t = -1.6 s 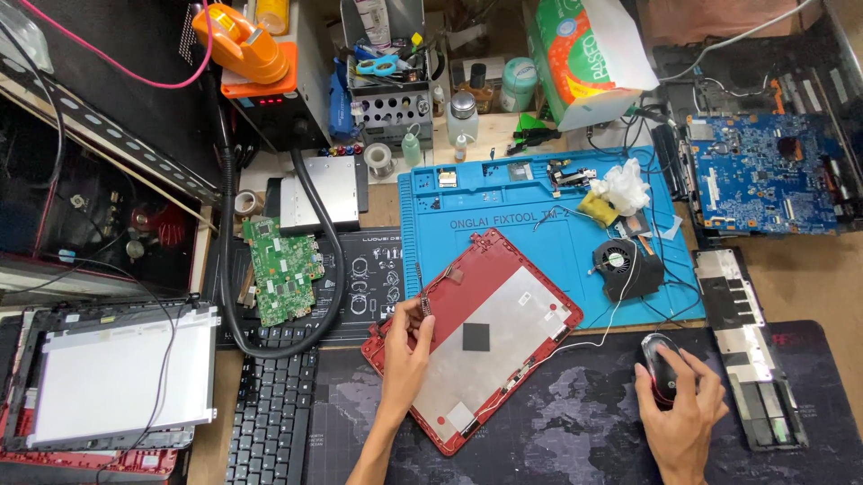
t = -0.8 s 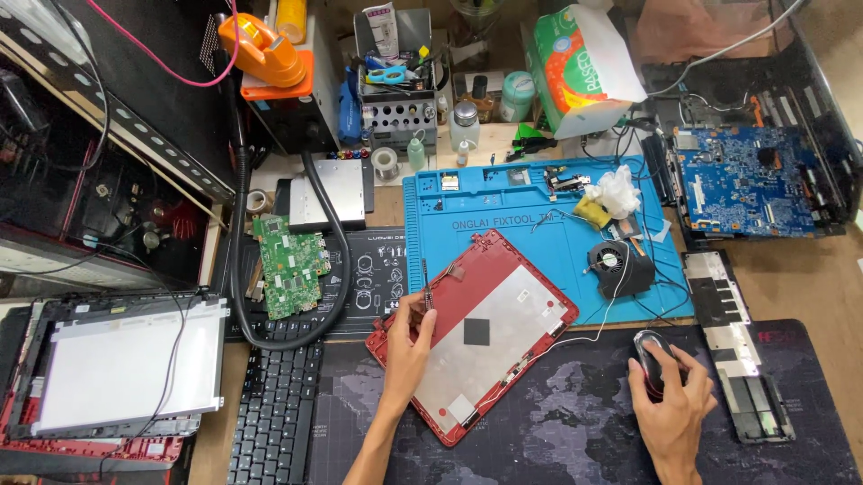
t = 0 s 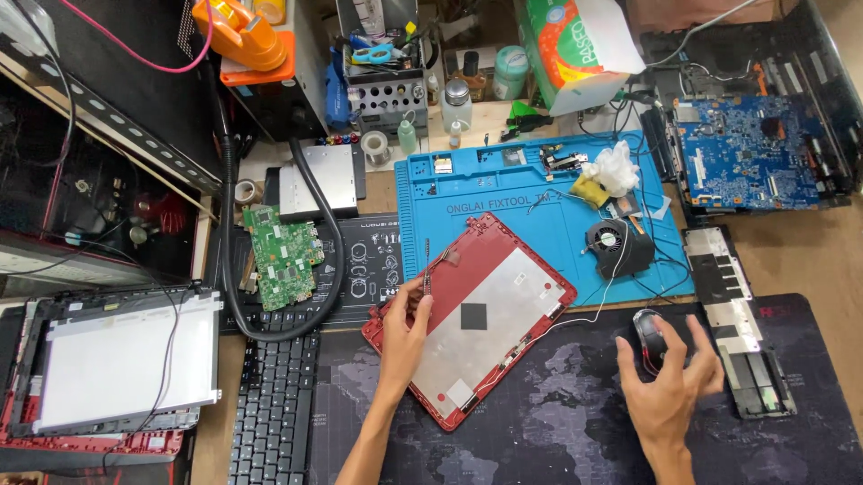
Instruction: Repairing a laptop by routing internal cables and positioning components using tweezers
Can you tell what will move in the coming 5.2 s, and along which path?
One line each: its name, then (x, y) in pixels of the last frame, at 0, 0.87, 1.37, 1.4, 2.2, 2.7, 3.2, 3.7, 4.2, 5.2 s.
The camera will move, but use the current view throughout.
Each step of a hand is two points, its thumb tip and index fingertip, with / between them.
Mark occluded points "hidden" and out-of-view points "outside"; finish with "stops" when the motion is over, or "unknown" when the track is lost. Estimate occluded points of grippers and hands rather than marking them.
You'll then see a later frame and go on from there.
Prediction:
red laptop screen back cover: (471, 318) (467, 316) (472, 324) (471, 324) (453, 352) (475, 319) stops
metal tweezers: hidden (523, 332) (549, 340) (548, 339) (595, 284) (490, 284) (517, 292) (532, 320) (482, 309) (480, 309)
left hand: (427, 298)/(428, 281) (441, 297)/(431, 281) (422, 273)/(431, 275) (422, 273)/(435, 280) (397, 312)/(406, 312) (410, 309)/(422, 306) (475, 336)/(472, 304) (510, 340)/(511, 311) (493, 319)/(499, 314) (490, 321)/(496, 314)
right hand: (620, 343)/(657, 322) (531, 320)/(521, 322) (551, 339)/(535, 337) (551, 338)/(535, 338) (611, 277)/(593, 276) (477, 299)/(475, 293) (502, 300)/(499, 296) (519, 329)/(516, 321) (631, 342)/(643, 316) (632, 340)/(646, 319)

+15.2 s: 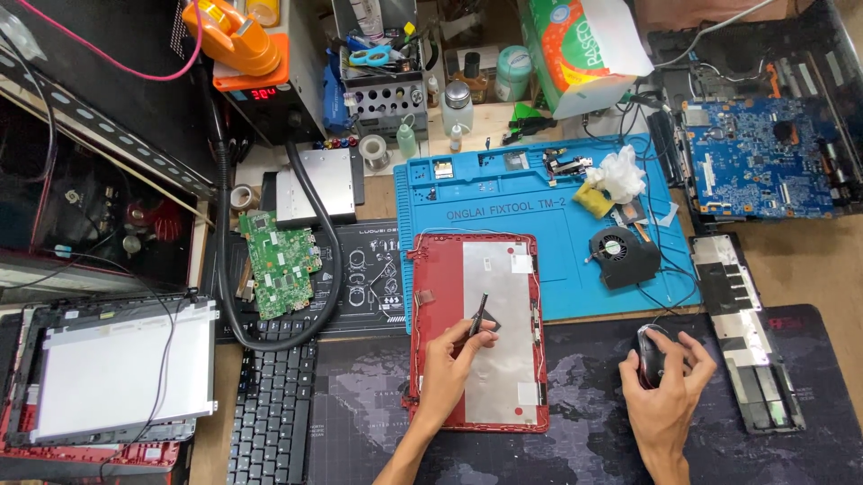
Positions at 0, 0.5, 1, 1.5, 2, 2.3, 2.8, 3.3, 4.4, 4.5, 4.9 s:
red laptop screen back cover: (479, 331) (479, 331) (479, 331) (479, 331) (479, 331) (479, 331) (476, 337) (480, 342) (482, 352) (475, 346) (465, 345)
metal tweezers: (477, 321) (477, 320) (471, 317) (503, 321) (542, 319) (572, 307) (563, 317) (561, 302) (554, 291) stops
left hand: (488, 333)/(494, 326) (487, 333)/(495, 328) (484, 332)/(490, 328) (498, 349)/(495, 345) (462, 346)/(458, 333) (435, 334)/(440, 322) (429, 338)/(435, 323) (397, 332)/(403, 320) (472, 257)/(463, 257) (447, 249)/(441, 255) (421, 260)/(420, 255)
right hand: (632, 358)/(649, 336) (634, 359)/(651, 335) (626, 354)/(660, 333) (503, 353)/(497, 330) (525, 330)/(515, 328) (555, 315)/(554, 302) (545, 318)/(544, 321) (537, 300)/(550, 310) (562, 318)/(571, 288) (573, 332)/(582, 301) (633, 357)/(648, 332)

